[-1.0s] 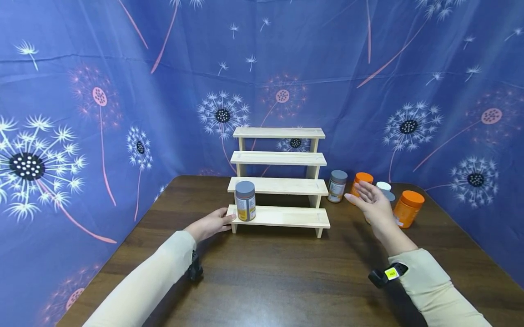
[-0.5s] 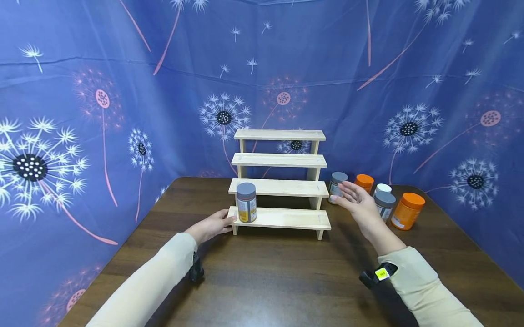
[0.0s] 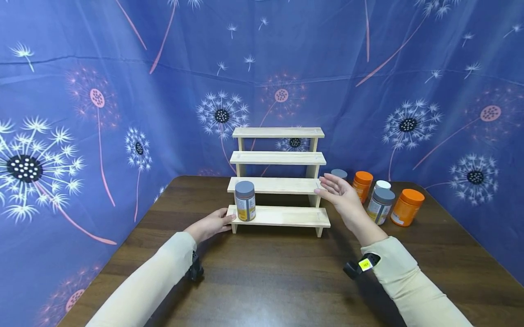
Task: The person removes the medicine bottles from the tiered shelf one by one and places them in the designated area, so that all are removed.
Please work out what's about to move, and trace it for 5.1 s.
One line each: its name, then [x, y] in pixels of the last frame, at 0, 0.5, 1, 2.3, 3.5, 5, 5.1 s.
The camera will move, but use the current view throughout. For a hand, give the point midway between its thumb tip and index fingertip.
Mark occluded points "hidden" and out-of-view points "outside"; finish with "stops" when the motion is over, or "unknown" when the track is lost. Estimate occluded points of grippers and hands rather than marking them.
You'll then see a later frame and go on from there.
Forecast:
gray-capped medicine bottle with yellow and white label: [245, 201] [245, 201] [245, 201] [245, 201] [245, 201] [264, 192] [267, 191]
right hand: [326, 181] [314, 180] [300, 183] [261, 188] [249, 196] [269, 186] [272, 185]

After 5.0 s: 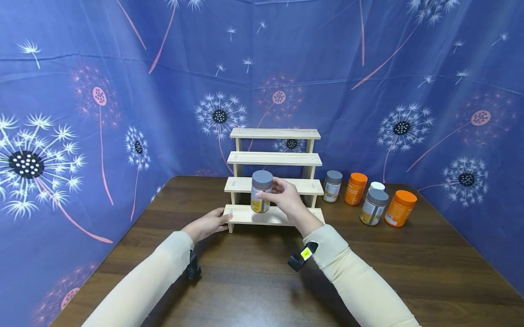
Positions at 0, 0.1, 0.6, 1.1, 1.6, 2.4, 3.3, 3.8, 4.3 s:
gray-capped medicine bottle with yellow and white label: [261, 192] [264, 191] [278, 186] [298, 177] [318, 174] [338, 178] [340, 192] [343, 202] [344, 202]
right hand: [266, 186] [269, 185] [284, 179] [304, 170] [326, 167] [346, 170] [349, 187] [352, 198] [353, 199]

